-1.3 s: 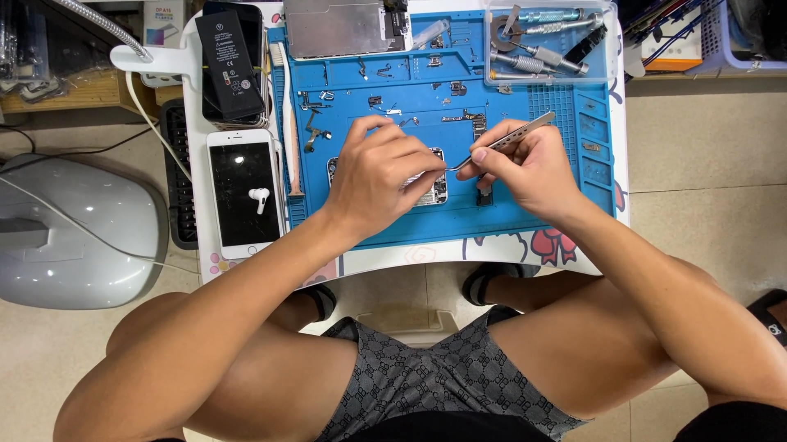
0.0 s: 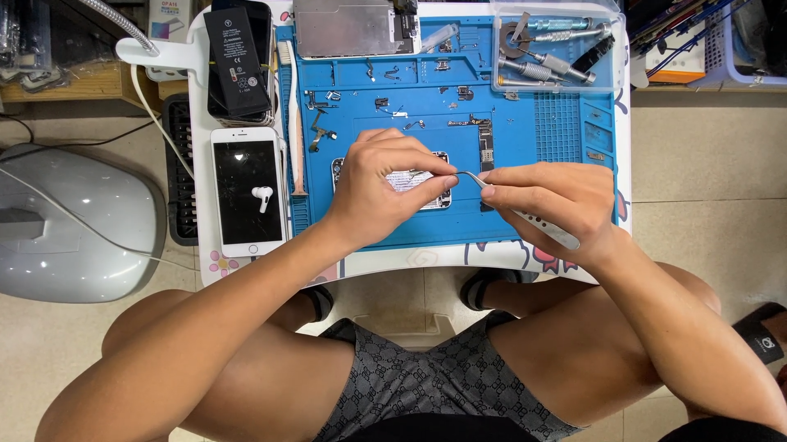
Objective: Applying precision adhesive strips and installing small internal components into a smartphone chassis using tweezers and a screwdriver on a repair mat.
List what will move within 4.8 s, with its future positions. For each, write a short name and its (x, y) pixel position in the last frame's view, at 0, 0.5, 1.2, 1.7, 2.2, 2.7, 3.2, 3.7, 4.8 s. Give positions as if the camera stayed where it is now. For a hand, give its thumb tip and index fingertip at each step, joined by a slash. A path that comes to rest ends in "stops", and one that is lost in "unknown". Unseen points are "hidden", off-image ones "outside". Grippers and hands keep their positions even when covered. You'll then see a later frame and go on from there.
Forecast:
curved metal tweezers: (521, 211) (513, 155) (481, 154) (478, 154) (480, 155) (481, 155) (479, 157) (478, 157) (558, 191)
left hand: (449, 178)/(455, 175) (424, 196)/(428, 165) stops
right hand: (496, 199)/(480, 196) (484, 154)/(482, 149) (460, 157)/(458, 156) (459, 157)/(459, 157) (462, 158)/(460, 157) (462, 156)/(461, 156) (461, 157)/(458, 156) (460, 157)/(458, 156) (574, 174)/(556, 165)

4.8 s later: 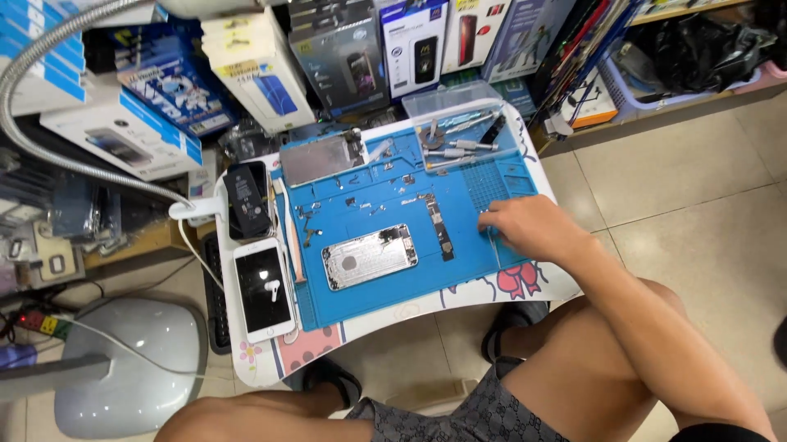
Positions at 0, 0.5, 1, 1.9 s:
right hand: (502, 232)/(488, 229) (525, 220)/(511, 188) (564, 150)/(564, 113) (486, 181)/(491, 116)

